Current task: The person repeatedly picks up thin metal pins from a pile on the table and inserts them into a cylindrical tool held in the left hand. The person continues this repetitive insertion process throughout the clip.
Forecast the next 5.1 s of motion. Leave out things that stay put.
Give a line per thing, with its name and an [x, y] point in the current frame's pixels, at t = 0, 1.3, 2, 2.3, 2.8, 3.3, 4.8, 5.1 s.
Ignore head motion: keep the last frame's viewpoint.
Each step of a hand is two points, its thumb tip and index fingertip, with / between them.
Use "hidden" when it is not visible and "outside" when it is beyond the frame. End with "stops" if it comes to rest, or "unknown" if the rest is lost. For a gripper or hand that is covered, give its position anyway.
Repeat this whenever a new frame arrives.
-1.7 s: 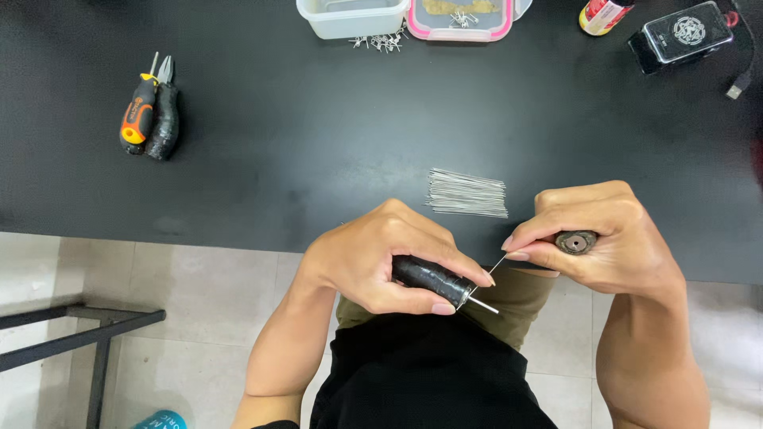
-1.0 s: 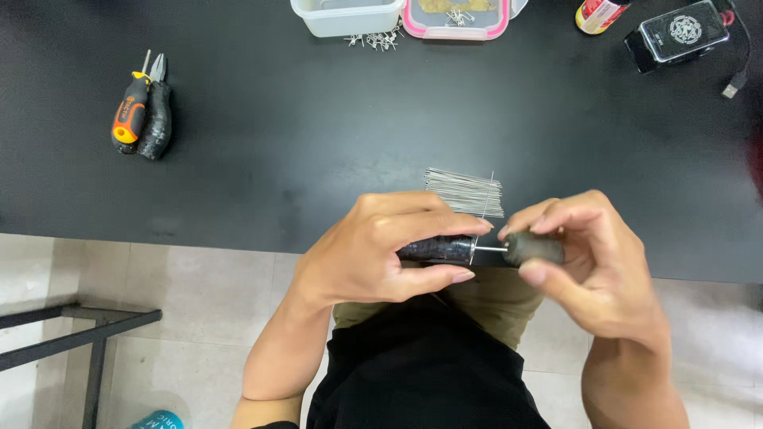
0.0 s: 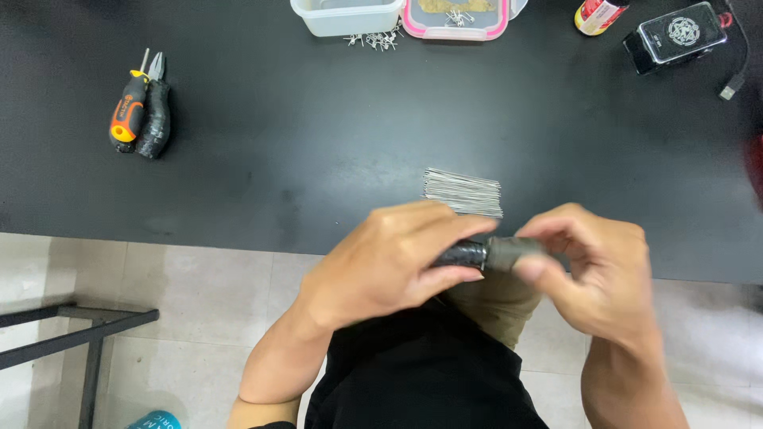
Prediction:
black taped handle tool with metal rod: [459, 254] [455, 236] [458, 237] [440, 242] [430, 228] [354, 161] [434, 271] [435, 269]
gray-brown cylindrical tool with center hole: [514, 254] [497, 224] [500, 234] [534, 234] [545, 212] [534, 217] [578, 240] [562, 229]
thin metal pin: hidden [471, 243] [476, 237] [466, 240] [453, 225] hidden hidden hidden
thin metal pin: hidden hidden hidden hidden hidden hidden [484, 274] [489, 255]
left hand: [479, 274]/[490, 227] [456, 248]/[474, 212] [449, 249]/[489, 174] [467, 276]/[476, 190] [449, 238]/[454, 220] [367, 171]/[350, 79] [454, 301]/[488, 267] [458, 294]/[485, 268]
right hand: [521, 255]/[522, 241] [521, 233]/[481, 188] [515, 201]/[544, 253] [522, 254]/[542, 213] [507, 197]/[512, 197] [484, 220]/[496, 193] [511, 244]/[511, 247] [519, 254]/[526, 203]

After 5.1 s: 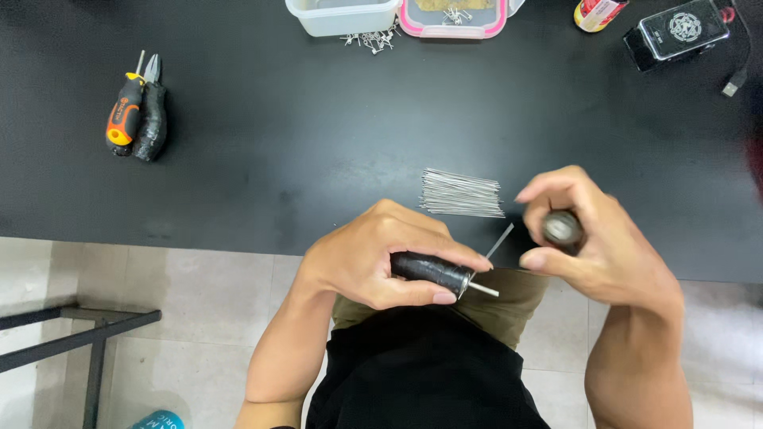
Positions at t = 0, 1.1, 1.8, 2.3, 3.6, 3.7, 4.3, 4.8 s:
black taped handle tool with metal rod: [433, 271] [442, 248] [466, 250] [456, 240] [436, 247] [434, 244] [414, 220] [375, 182]
gray-brown cylindrical tool with center hole: [561, 229] [508, 249] [509, 242] [497, 227] [515, 238] [544, 220] [542, 212] [537, 218]
thin metal pin: [488, 256] [474, 219] [481, 248] [471, 255] [462, 244] [460, 241] [442, 216] hidden
left hand: [456, 296]/[483, 269] [471, 270]/[479, 226] [469, 262]/[507, 195] [456, 251]/[477, 215] [464, 277]/[474, 184] [465, 274]/[469, 182] [432, 230]/[438, 208] [394, 195]/[390, 110]
right hand: [518, 254]/[525, 202] [502, 266]/[527, 242] [542, 218]/[523, 270] [534, 221]/[486, 192] [507, 264]/[511, 221] [539, 239]/[556, 203] [506, 196]/[510, 199] [496, 199]/[494, 202]

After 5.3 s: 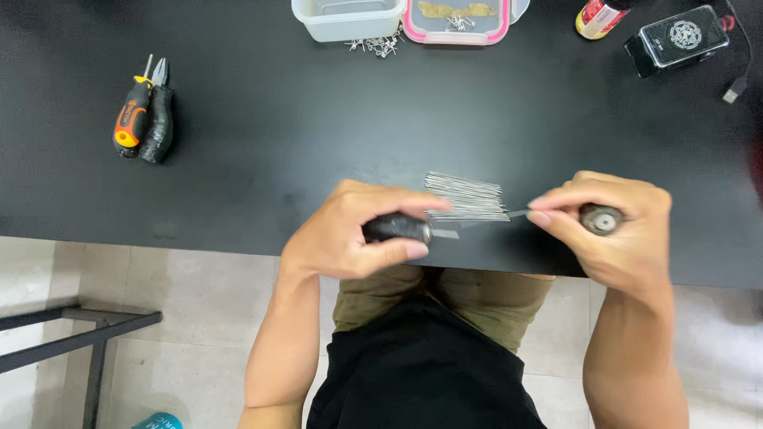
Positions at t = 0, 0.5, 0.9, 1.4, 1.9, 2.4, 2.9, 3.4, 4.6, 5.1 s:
black taped handle tool with metal rod: [398, 229] [428, 269] [432, 273] [437, 251] [442, 251] [452, 259] [464, 255] [453, 245] [458, 246] [435, 240]
gray-brown cylindrical tool with center hole: [601, 219] [575, 239] [572, 240] [524, 255] [507, 253] [510, 259] [502, 241] [494, 230] [494, 240] [555, 212]
thin metal pin: [498, 217] [479, 272] [480, 272] [481, 223] [479, 222] [480, 257] [475, 258] [471, 259] [471, 244] [464, 238]
left hand: [424, 248]/[444, 211] [447, 297]/[485, 251] [452, 302]/[481, 274] [471, 282]/[478, 229] [470, 270]/[479, 232] [473, 282]/[479, 241] [466, 263]/[492, 227] [456, 255]/[469, 218] [457, 256]/[485, 198] [459, 256]/[472, 211]
right hand: [528, 207]/[538, 209] [507, 242]/[509, 245] [506, 244]/[507, 247] [516, 274]/[537, 245] [505, 268]/[517, 256] [511, 270]/[520, 246] [535, 211]/[521, 272] [497, 271]/[497, 206] [508, 227]/[536, 272] [512, 200]/[526, 191]

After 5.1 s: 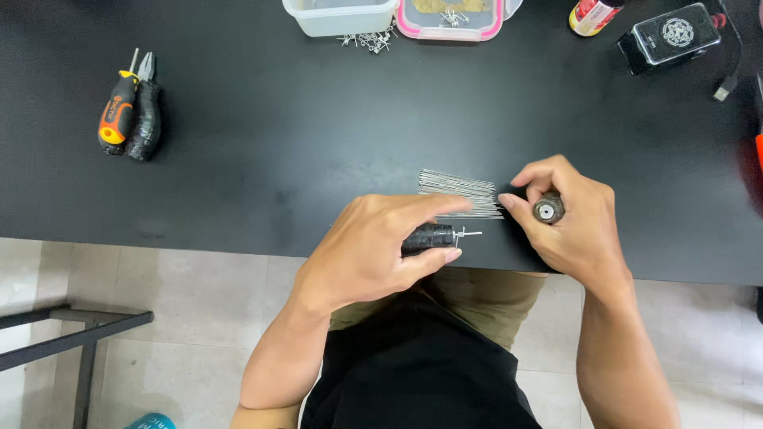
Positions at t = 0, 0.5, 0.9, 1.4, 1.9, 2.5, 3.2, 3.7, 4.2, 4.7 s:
black taped handle tool with metal rod: [429, 237] [394, 196] [378, 187] [390, 217] [424, 270] [425, 265] [435, 249] [440, 252] [456, 260] [456, 248]
gray-brown cylindrical tool with center hole: [548, 209] [538, 215] [534, 219] [595, 212] [568, 237] [547, 224] [501, 249] [501, 252] [506, 254] [499, 237]
thin metal pin: hidden hidden hidden [494, 209] [475, 269] [481, 245] [475, 213] [469, 220] [491, 283] [469, 247]
left hand: [453, 253]/[467, 208] [411, 205]/[419, 182] [398, 201]/[402, 124] [418, 235]/[436, 197] [442, 297]/[482, 254] [451, 285]/[479, 258] [465, 269]/[476, 227] [469, 272]/[473, 230] [471, 285]/[490, 186] [455, 259]/[485, 223]
right hand: [506, 196]/[520, 187] [498, 199]/[502, 200] [491, 198]/[488, 203] [525, 199]/[531, 203] [504, 241]/[502, 243] [514, 248]/[521, 200] [500, 265]/[510, 257] [496, 273]/[522, 246] [503, 280]/[503, 240] [537, 198]/[526, 267]

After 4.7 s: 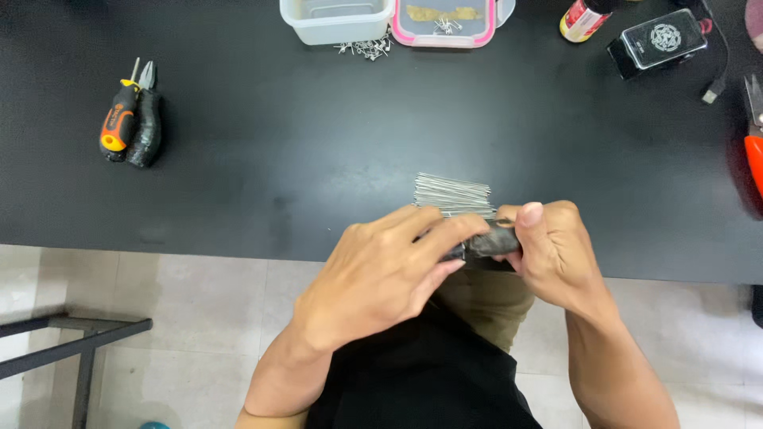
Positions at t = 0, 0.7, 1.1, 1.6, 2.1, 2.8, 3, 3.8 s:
black taped handle tool with metal rod: [452, 251] [446, 248] [442, 248] [425, 247] [407, 226] [380, 202] [383, 208] [420, 276]
gray-brown cylindrical tool with center hole: [494, 240] [489, 236] [485, 242] [548, 209] [536, 215] [535, 220] [539, 217] [560, 240]
thin metal pin: [464, 250] [459, 246] [460, 244] [450, 243] [434, 223] hidden hidden hidden
left hand: [451, 262]/[479, 226] [448, 264]/[483, 212] [446, 263]/[471, 180] [447, 266]/[459, 193] [424, 237]/[431, 214] [410, 215]/[413, 147] [414, 223]/[423, 181] [438, 303]/[479, 260]
right hand: [528, 202]/[521, 269] [512, 206]/[476, 249] [504, 219]/[517, 266] [520, 207]/[521, 181] [499, 199]/[505, 202] [491, 200]/[488, 202] [492, 199]/[491, 204] [497, 249]/[497, 251]

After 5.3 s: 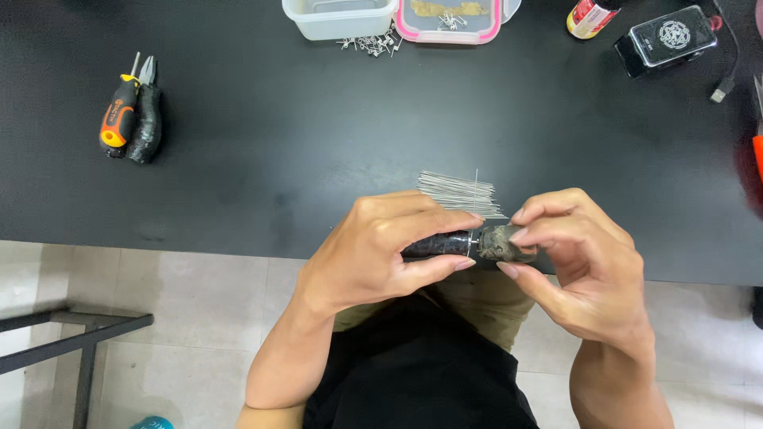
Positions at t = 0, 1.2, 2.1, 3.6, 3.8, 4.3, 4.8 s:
black taped handle tool with metal rod: [439, 244] [459, 248] [450, 242] [413, 227] [381, 185] [384, 203] [419, 265]
gray-brown cylindrical tool with center hole: [507, 243] [502, 238] [492, 232] [539, 213] [535, 219] [539, 219] [595, 240]
thin metal pin: [475, 212] [476, 273] [469, 237] [442, 223] hidden hidden hidden
left hand: [471, 261]/[475, 223] [462, 258]/[478, 222] [454, 254]/[487, 186] [433, 236]/[442, 215] [400, 193]/[405, 173] [412, 216]/[423, 165] [437, 288]/[474, 250]
right hand: [502, 262]/[520, 240] [507, 263]/[495, 201] [517, 218]/[528, 262] [502, 197]/[507, 201] [490, 208]/[497, 196] [495, 198]/[492, 201] [524, 247]/[528, 243]

